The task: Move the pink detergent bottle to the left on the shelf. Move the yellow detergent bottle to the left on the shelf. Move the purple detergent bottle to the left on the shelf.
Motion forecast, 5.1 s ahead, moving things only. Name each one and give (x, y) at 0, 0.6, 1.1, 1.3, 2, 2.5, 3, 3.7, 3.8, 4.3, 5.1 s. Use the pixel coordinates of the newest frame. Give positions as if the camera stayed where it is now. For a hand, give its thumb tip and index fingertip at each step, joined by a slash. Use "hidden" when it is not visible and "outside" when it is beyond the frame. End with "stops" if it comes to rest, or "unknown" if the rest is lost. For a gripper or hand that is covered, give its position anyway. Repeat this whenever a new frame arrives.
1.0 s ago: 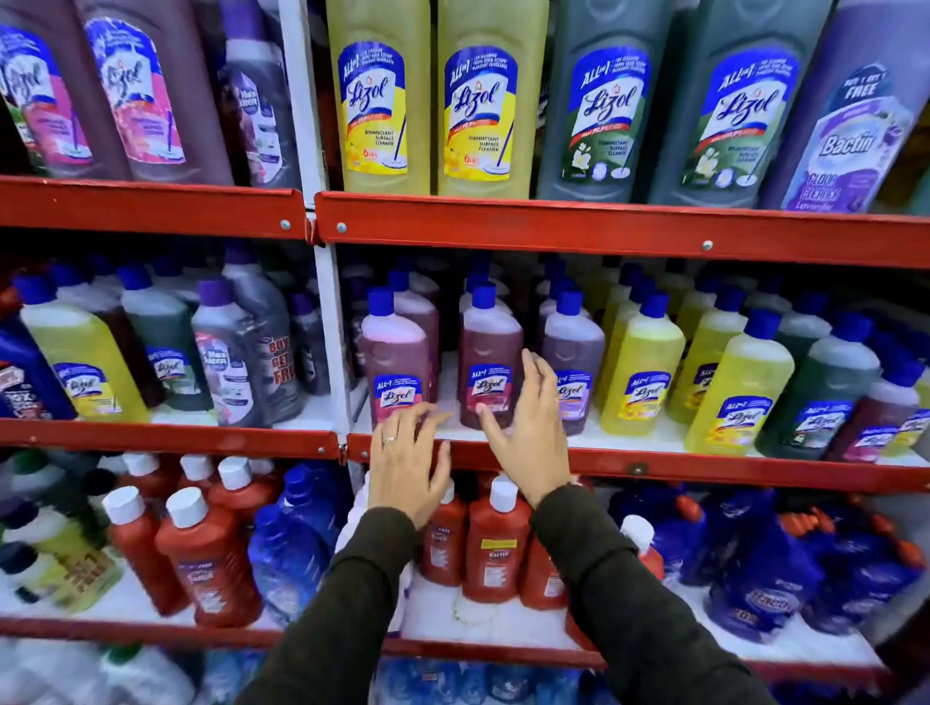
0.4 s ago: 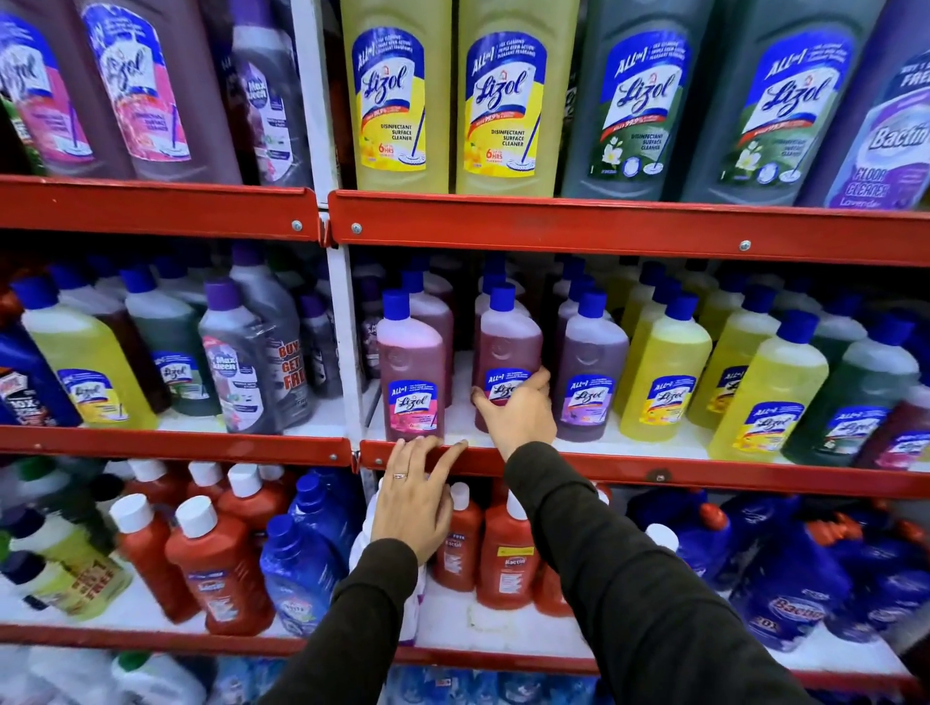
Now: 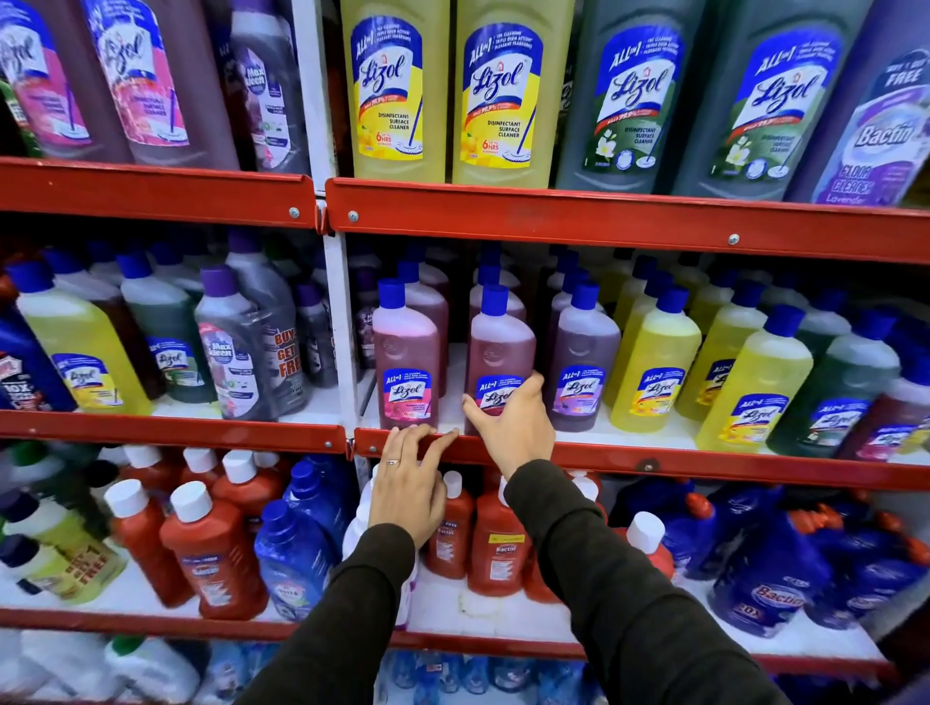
yellow Lizol bottle with blue cap: (657, 363) (657, 363) (657, 363) (657, 363) (657, 363) (660, 358) (666, 372) (673, 378) stops
left hand: (439, 478)/(446, 436) (437, 479)/(446, 437) (450, 490)/(449, 440) (449, 491)/(447, 441) (450, 487)/(447, 439) (452, 488)/(445, 439) (456, 481)/(445, 437) (644, 454)/(638, 395) (689, 436)/(661, 376) (681, 398)/(642, 363) (596, 416)/(573, 381)
right hand: (460, 396)/(517, 385) (535, 391)/(569, 373) (543, 382)/(614, 360) (544, 385)/(611, 365) (552, 405)/(614, 382) (615, 377)/(696, 360) (623, 396)/(698, 382) (684, 392)/(710, 383) (714, 393)/(708, 382) (722, 394)/(687, 383) (652, 406)/(636, 381)

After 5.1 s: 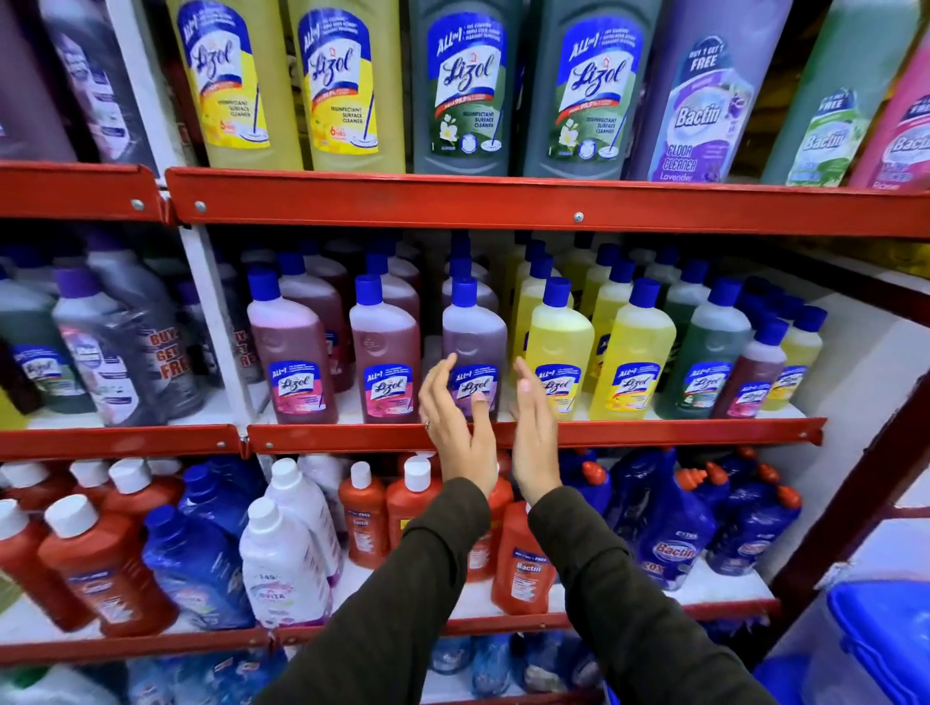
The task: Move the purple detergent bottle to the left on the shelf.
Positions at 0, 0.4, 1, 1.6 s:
left hand: (474, 394)/(452, 361) (462, 376)/(443, 349) (416, 393)/(397, 359) (376, 374)/(360, 353)
right hand: (521, 380)/(513, 358) (505, 372)/(505, 356) (483, 374)/(465, 372) (408, 377)/(417, 359)

